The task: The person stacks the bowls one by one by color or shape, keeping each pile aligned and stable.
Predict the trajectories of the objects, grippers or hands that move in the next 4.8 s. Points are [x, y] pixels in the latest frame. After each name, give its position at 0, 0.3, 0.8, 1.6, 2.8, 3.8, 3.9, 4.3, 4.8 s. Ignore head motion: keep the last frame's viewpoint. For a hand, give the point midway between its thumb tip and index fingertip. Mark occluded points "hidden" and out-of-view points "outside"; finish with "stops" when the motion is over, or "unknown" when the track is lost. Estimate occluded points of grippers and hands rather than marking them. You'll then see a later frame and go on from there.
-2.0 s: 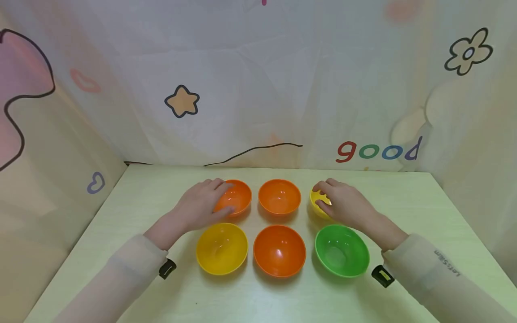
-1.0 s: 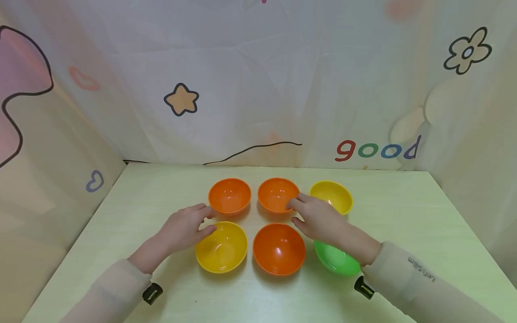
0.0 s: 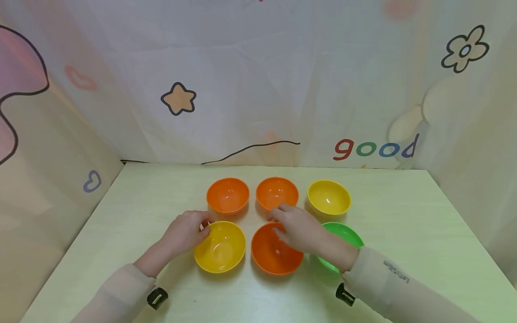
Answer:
yellow plastic bowl: [220, 247] [220, 247] [221, 245] [234, 224] [264, 226] [275, 241] [275, 242] stops
left hand: [217, 224] [217, 223] [218, 221] [227, 201] [252, 203] [262, 218] [262, 218] [263, 220] [264, 223]
right hand: [271, 222] [267, 222] [266, 221] [261, 207] [280, 206] [289, 220] [289, 221] [290, 223] [292, 224]

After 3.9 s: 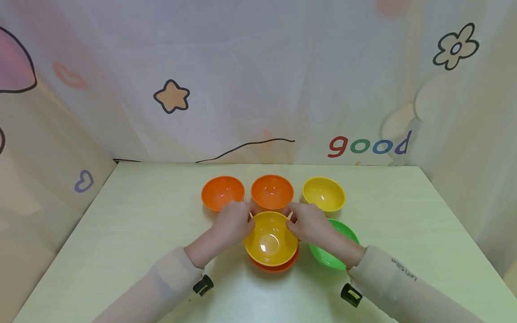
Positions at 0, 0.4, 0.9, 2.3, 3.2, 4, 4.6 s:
right hand: [285, 218] [285, 221] [287, 222] [286, 222] [286, 221] [301, 213] [321, 212]

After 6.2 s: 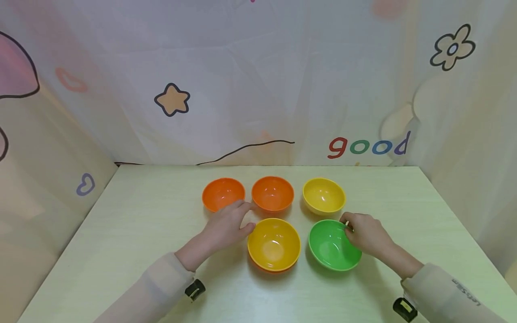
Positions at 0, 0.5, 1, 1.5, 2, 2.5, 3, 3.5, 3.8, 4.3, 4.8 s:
green plastic bowl: [334, 245] [335, 240] [333, 236] [328, 230] [322, 224] [311, 218] [294, 217] [280, 222] [277, 228] [275, 234] [275, 238]
left hand: [258, 213] [261, 210] [279, 207] [294, 210] [298, 202] [290, 197] [275, 195] [263, 201] [261, 206] [260, 212] [260, 215]
right hand: [339, 224] [340, 219] [338, 213] [334, 208] [329, 202] [320, 196] [307, 196] [295, 203] [291, 209] [289, 214] [288, 218]

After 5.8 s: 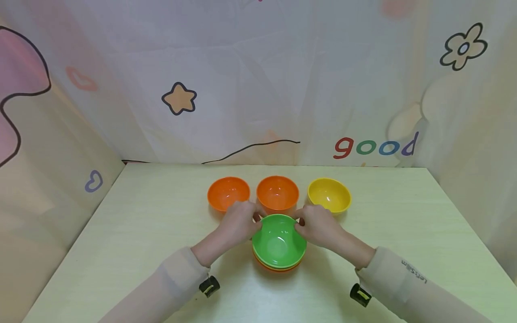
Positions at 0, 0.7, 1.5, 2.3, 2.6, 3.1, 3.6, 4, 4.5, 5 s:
left hand: [264, 217] [264, 218] [264, 218] [252, 205] [243, 197] [229, 184] [224, 178] [221, 179] stops
right hand: [293, 220] [292, 220] [291, 219] [290, 214] [294, 214] [294, 212] [293, 212] [287, 207] [280, 201] [278, 200]

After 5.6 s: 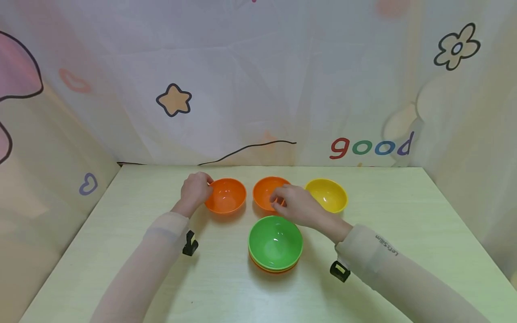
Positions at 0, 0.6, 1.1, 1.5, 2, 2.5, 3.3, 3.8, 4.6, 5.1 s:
orange plastic bowl: [225, 196] [224, 197] [223, 197] [228, 195] [239, 193] [249, 192] [265, 201] [269, 209] [275, 228] [276, 235]
left hand: [215, 185] [214, 188] [212, 188] [217, 183] [227, 180] [236, 178] [247, 188] [253, 195] [259, 211] [260, 217]
right hand: [272, 203] [271, 204] [271, 202] [272, 198] [270, 189] [270, 185] [282, 188] [287, 196] [293, 213] [293, 220]

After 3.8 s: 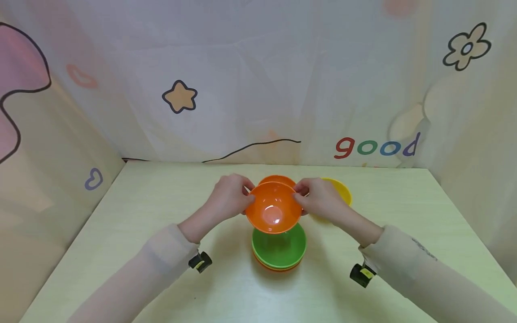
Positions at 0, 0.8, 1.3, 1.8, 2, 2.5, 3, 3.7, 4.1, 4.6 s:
orange plastic bowl: [274, 207] [279, 226] [280, 233] stops
left hand: [257, 194] [263, 209] [264, 215] [264, 218] [263, 219] [262, 220] [262, 219] [262, 220] [262, 219] [262, 208]
right hand: [292, 195] [297, 212] [297, 219] [297, 221] [297, 221] [292, 217] [293, 217] [292, 217] [293, 215] [298, 209]

